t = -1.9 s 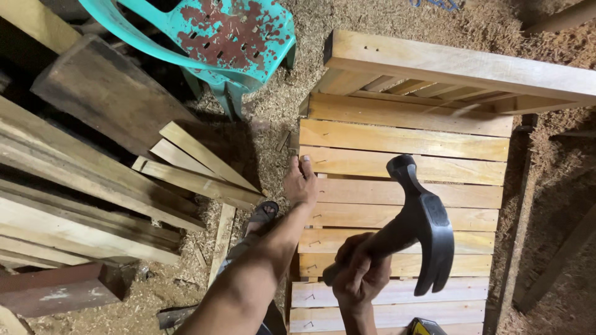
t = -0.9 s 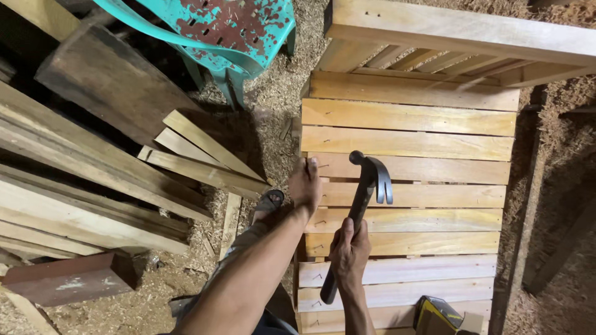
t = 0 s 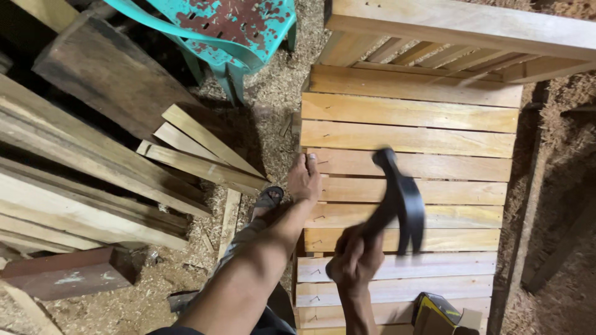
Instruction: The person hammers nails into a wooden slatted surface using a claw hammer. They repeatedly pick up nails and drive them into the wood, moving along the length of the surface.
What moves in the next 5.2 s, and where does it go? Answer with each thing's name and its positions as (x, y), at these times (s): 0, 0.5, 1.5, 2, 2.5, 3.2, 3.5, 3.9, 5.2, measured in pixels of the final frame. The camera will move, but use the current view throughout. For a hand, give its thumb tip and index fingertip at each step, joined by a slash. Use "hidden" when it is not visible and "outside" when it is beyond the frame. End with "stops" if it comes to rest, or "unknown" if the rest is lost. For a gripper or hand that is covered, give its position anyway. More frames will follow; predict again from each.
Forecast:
black claw hammer: (385, 212) (356, 215) (351, 232) (332, 234) (353, 258) (352, 267) (348, 263) (370, 296) (344, 297)
left hand: (312, 154)/(307, 158) (310, 175)/(307, 181) (310, 188)/(308, 193) (310, 187)/(310, 191) (309, 213)/(307, 212) (307, 220)/(307, 222) (306, 217)/(306, 220) (306, 213)/(296, 201) (304, 243)/(304, 247)
right hand: (357, 233)/(349, 234) (344, 232)/(339, 241) (340, 248)/(336, 260) (328, 250)/(333, 247) (340, 274)/(335, 279) (341, 283)/(336, 293) (337, 281)/(333, 289) (344, 318)/(341, 311) (332, 313)/(327, 318)

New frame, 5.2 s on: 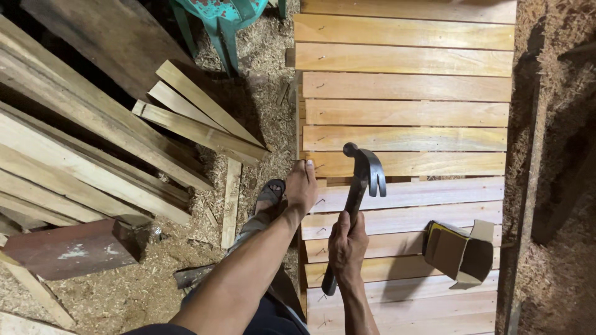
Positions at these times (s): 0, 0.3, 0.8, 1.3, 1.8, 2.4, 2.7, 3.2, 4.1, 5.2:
black claw hammer: (355, 197) (367, 200) (363, 199) (357, 226) (355, 225) (361, 229) (360, 254) (359, 274) (359, 270) outside
left hand: (310, 160)/(310, 168) (310, 158)/(309, 165) (306, 177)/(304, 186) (310, 184)/(306, 184) (310, 183)/(303, 179) (304, 185)/(302, 183) (308, 218)/(306, 220) (305, 216)/(305, 212) (307, 213)/(301, 208) (460, 278)/(443, 238)
right hand: (344, 213)/(339, 221) (353, 225)/(346, 228) (348, 213)/(343, 220) (347, 243)/(340, 250) (346, 242)/(342, 251) (347, 244)/(342, 246) (349, 270)/(344, 276) (349, 292)/(342, 299) (349, 294)/(343, 296) outside

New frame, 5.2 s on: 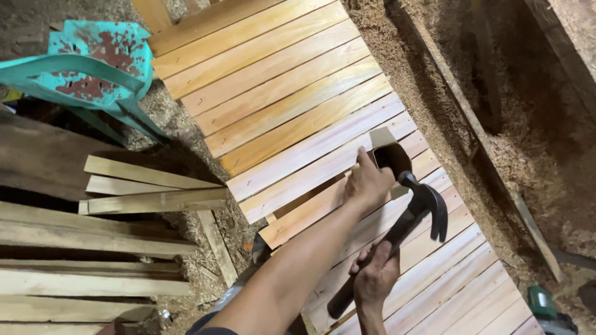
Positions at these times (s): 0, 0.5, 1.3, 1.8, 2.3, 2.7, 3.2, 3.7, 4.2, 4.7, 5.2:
black claw hammer: (404, 226) (391, 216) (345, 215) (347, 252) (331, 240) (325, 225) (323, 239) (329, 240) (342, 270) (339, 266) (333, 272)
open cardboard nail box: (387, 163) (350, 161) (310, 96) stops
left hand: (385, 170)/(359, 149) (335, 156)/(331, 162) (258, 174)/(249, 171) (276, 228)/(276, 233) (273, 229)/(274, 225) (273, 224)/(275, 227) (272, 225)/(275, 227) (275, 240)/(270, 235) (281, 252)/(283, 254) stops
right hand: (387, 241)/(374, 247) (379, 227)/(366, 236) (337, 232)/(329, 245) (346, 272)/(341, 283) (332, 259)/(330, 269) (326, 246)/(324, 257) (326, 262)/(325, 269) (328, 261)/(327, 269) (342, 290)/(342, 301) (340, 286)/(339, 296) (333, 292)/(335, 300)

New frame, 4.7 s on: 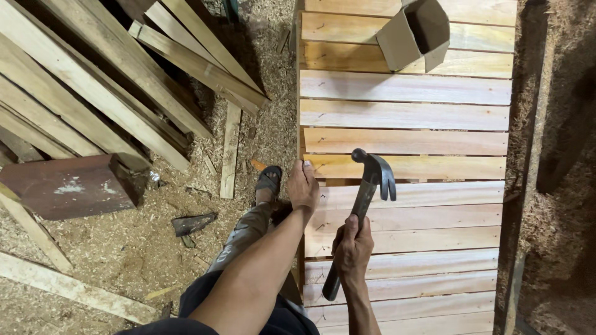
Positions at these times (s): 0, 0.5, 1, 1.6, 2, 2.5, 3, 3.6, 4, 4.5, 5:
black claw hammer: (362, 200) (358, 199) (344, 193) (360, 240) (363, 242) (351, 236) (338, 233) (357, 270) (355, 268) (354, 266) (350, 276)
left hand: (307, 162)/(307, 167) (307, 161)/(307, 165) (307, 160)/(308, 162) (309, 198)/(305, 198) (310, 195)/(307, 197) (309, 193)/(307, 197) (310, 191)/(309, 191) (308, 216)/(306, 219) (308, 217)/(307, 220) (309, 217)/(306, 211) (308, 213)/(299, 205)
right hand: (353, 217)/(346, 226) (350, 216)/(344, 226) (337, 207)/(334, 213) (351, 257)/(342, 266) (355, 259)/(346, 269) (344, 252)/(337, 263) (334, 242)/(330, 247) (348, 286)/(339, 291) (347, 284)/(339, 290) (345, 284)/(338, 290) (341, 297)/(334, 301)

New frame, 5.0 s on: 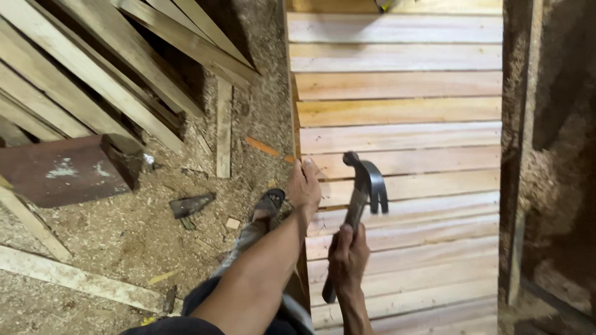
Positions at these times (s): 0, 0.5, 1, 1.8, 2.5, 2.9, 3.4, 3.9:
black claw hammer: (356, 207) (356, 206) (365, 249) (354, 244) (340, 236) (363, 267) (353, 269) (365, 288)
left hand: (308, 159)/(299, 156) (309, 161)/(295, 156) (311, 200)/(308, 198) (309, 198)/(303, 195) (310, 199)/(312, 202) (312, 222)/(309, 217) (312, 221)/(309, 220) (311, 221)/(305, 215)
right hand: (348, 227)/(341, 234) (348, 221)/(342, 227) (357, 264)/(347, 272) (346, 260)/(339, 269) (334, 245)/(328, 249) (356, 281)/(346, 287) (347, 287)/(338, 293) (356, 314)/(342, 313)

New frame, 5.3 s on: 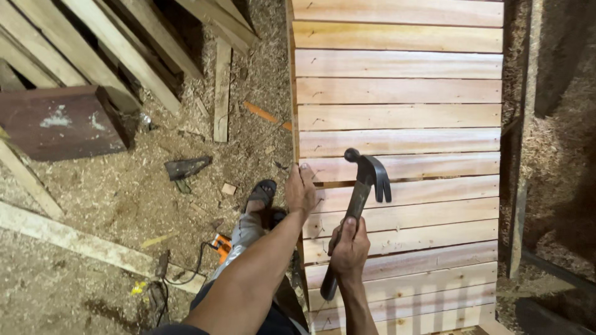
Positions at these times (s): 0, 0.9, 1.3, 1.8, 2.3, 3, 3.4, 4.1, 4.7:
black claw hammer: (358, 202) (357, 212) (359, 246) (353, 243) (368, 263) (366, 264) (354, 268) (353, 273) (343, 299)
left hand: (305, 165)/(303, 168) (304, 171)/(295, 169) (303, 200)/(303, 202) (302, 198)/(303, 202) (303, 198)/(305, 201) (310, 225)/(305, 223) (309, 222)/(303, 219) (307, 237)/(300, 233) (303, 242)/(300, 246)
right hand: (353, 219)/(341, 228) (347, 227)/(337, 231) (351, 260)/(339, 267) (346, 260)/(337, 266) (349, 276)/(343, 266) (359, 279)/(347, 286) (346, 287)/(337, 291) (341, 291)/(334, 293) (330, 312)/(320, 316)

